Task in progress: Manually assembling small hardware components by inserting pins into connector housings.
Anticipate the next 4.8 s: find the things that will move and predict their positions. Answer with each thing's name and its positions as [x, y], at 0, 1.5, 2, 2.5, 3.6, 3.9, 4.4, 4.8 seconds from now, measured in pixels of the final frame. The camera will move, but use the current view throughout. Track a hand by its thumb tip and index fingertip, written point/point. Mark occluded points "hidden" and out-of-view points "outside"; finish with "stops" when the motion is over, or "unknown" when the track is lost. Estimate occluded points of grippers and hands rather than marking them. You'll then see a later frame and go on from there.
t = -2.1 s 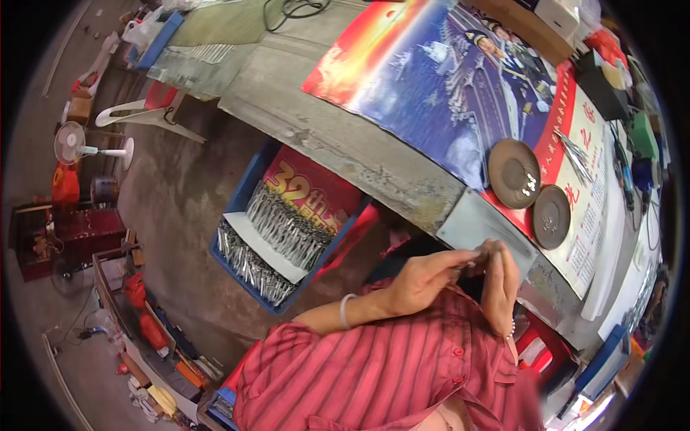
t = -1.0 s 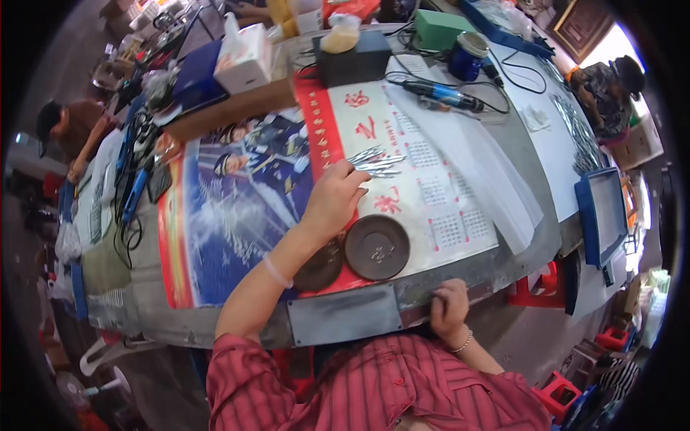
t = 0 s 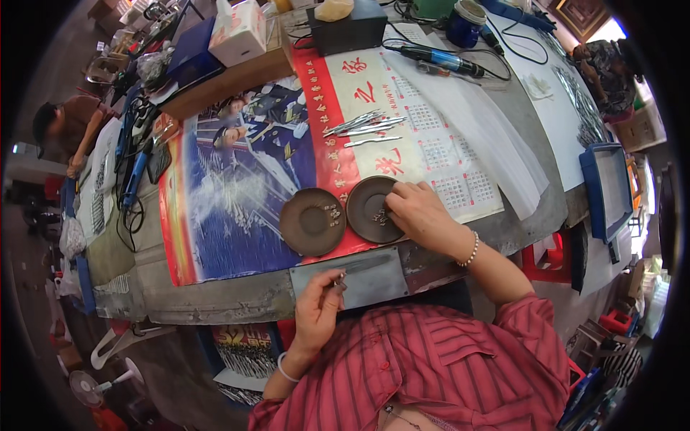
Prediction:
slim silver metal housing: [337, 282] [374, 303] [371, 311] [360, 313] [326, 289] [315, 290] [315, 281] [325, 291]
left hand: [337, 289]/[341, 274] [374, 305]/[367, 296] [371, 313]/[360, 306] [362, 316]/[350, 308] [327, 296]/[321, 285] [315, 296]/[314, 286] [316, 293]/[316, 275] [326, 303]/[321, 285]
right hand: [395, 215]/[396, 208] [379, 285]/[370, 281] [371, 306]/[369, 296] [361, 309]/[358, 300] [353, 272]/[339, 259] [349, 236]/[338, 223] [335, 296]/[333, 288] [331, 297]/[334, 288]

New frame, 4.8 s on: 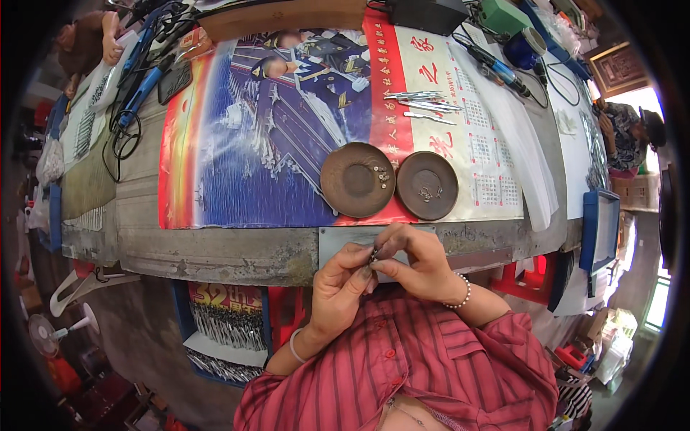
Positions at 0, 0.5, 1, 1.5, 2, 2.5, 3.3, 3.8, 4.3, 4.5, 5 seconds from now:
slim silver metal housing: [371, 259] [383, 272] [390, 278] [392, 267] [392, 267] [410, 231] [399, 240] [395, 273] [385, 272] [384, 269] [371, 267]
small round metal fitting: [374, 259] [385, 269] [393, 277] hidden hidden hidden hidden hidden hidden hidden hidden
left hand: [366, 272]/[370, 251] [381, 283]/[380, 271] [386, 293]/[388, 280] [388, 288]/[390, 270] [381, 283]/[385, 270] [405, 246]/[416, 237] [386, 251]/[398, 239] [390, 289]/[395, 267] [375, 285]/[373, 266] [378, 282]/[373, 263] [370, 285]/[365, 255]
right hand: [375, 266]/[384, 256] [385, 276]/[389, 266] [387, 285]/[395, 275] [409, 239]/[439, 207] [404, 263]/[440, 217] [470, 243]/[476, 240] [439, 258]/[446, 254] [390, 277]/[403, 267] [384, 274]/[396, 269] [384, 274]/[391, 270] [374, 279]/[384, 270]

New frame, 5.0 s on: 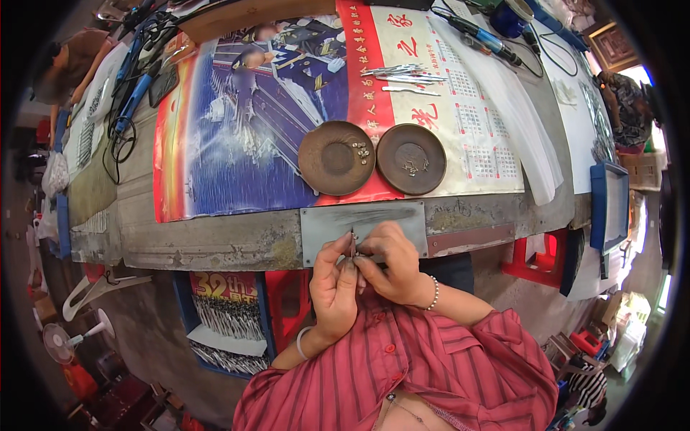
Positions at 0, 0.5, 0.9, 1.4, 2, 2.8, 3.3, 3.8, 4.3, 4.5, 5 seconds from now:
slim silver metal housing: [353, 246] [357, 247] [361, 260] [373, 258] [248, 283] hidden hidden hidden hidden hidden hidden
slim silver metal housing: [411, 89] [411, 89] [411, 89] [411, 89] [411, 89] [411, 89] [407, 87] [346, 231] [365, 237] [385, 232] [413, 241]
tiny metal pin: hidden hidden hidden hidden hidden hidden hidden hidden [443, 150] [449, 173] [415, 237]
left hand: [353, 265]/[345, 233] [357, 266]/[354, 246] [358, 278]/[354, 259] [367, 282]/[363, 248] [251, 298]/[246, 286] [302, 168]/[311, 151] [397, 95]/[396, 87] [347, 240]/[350, 225] [368, 243]/[369, 231] [383, 237]/[385, 226] [389, 253]/[401, 240]
right hand: [356, 258]/[365, 248] [365, 262]/[371, 252] [358, 272]/[368, 263] [369, 267]/[378, 256] [351, 284]/[351, 270] [448, 230]/[449, 223] [446, 230]/[453, 224] [430, 155]/[434, 149] [446, 154]/[457, 152] [456, 175]/[460, 170] [418, 230]/[417, 230]

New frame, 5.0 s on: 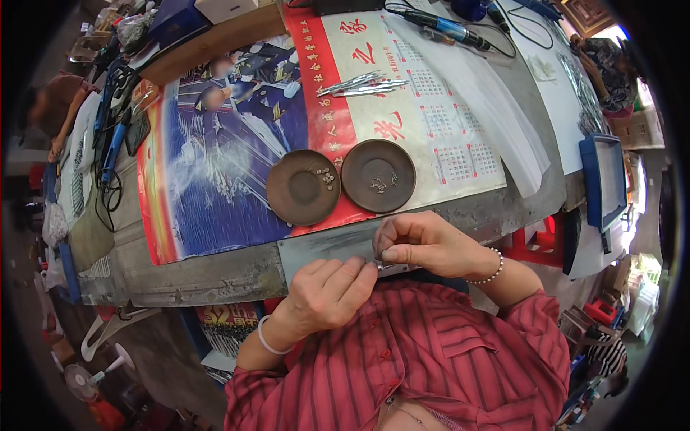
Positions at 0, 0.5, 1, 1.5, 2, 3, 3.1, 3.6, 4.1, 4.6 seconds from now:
slim silver metal housing: [381, 266] [371, 274] [354, 281] [328, 271] [318, 269] [308, 270] [310, 269] [307, 271] [309, 268] [317, 257]
left hand: [361, 278]/[368, 267] [356, 287]/[361, 275] [346, 292]/[346, 278] [325, 287]/[323, 277] [317, 284]/[314, 273] [308, 275]/[307, 263] [310, 276]/[309, 264] [307, 278]/[308, 266] [310, 275]/[311, 262] [320, 271]/[321, 249]
right hand: [384, 255]/[385, 253] [373, 267]/[378, 263] [364, 287]/[371, 278] [340, 272]/[343, 270] [332, 276]/[333, 267] [356, 206]/[340, 186] [352, 201]/[336, 185] [348, 200]/[334, 188] [345, 213]/[339, 207] [331, 266]/[330, 256]

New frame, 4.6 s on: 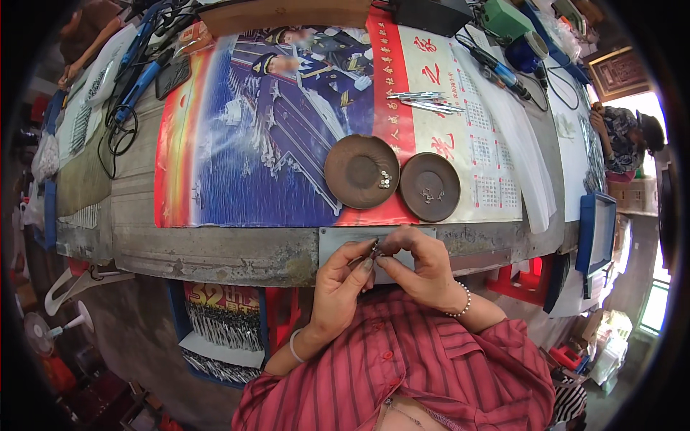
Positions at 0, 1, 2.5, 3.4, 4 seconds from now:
slim silver metal housing: [373, 250] [381, 280] [388, 277] [384, 244] [401, 245]
small round metal fitting: [377, 253] [384, 277] hidden hidden hidden
left hand: [367, 265]/[372, 243] [378, 290]/[378, 279] [379, 295]/[382, 282] [372, 258]/[386, 244] [389, 258]/[405, 240]
right hand: [382, 261]/[387, 252] [383, 286]/[388, 272] [402, 260]/[434, 218] [453, 252]/[459, 250] [425, 267]/[434, 257]

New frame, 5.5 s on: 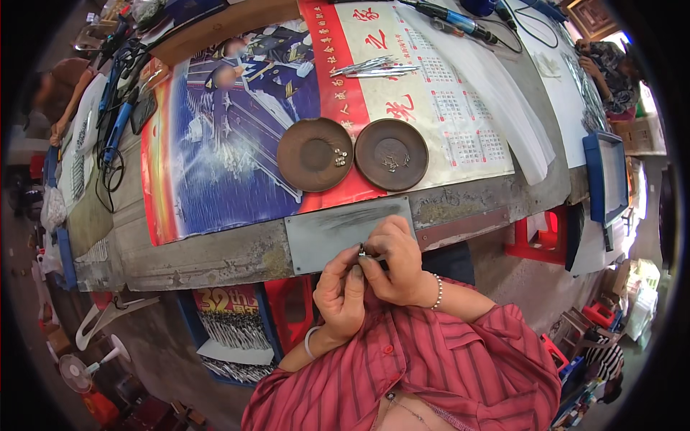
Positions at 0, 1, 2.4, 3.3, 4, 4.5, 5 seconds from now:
slim silver metal housing: [361, 254] [353, 256] [360, 273] [321, 272] [221, 331] hidden hidden
left hand: [354, 271]/[347, 248] [349, 273]/[344, 256] [355, 288]/[352, 267] [322, 285]/[316, 265] [223, 334]/[220, 331] [271, 188]/[275, 174] [382, 90]/[381, 80]
right hand: [360, 256]/[367, 247] [349, 269]/[356, 258] [355, 277]/[364, 269] [328, 279]/[329, 273] [318, 298]/[320, 288] [454, 210]/[453, 205] [449, 215]/[453, 210]

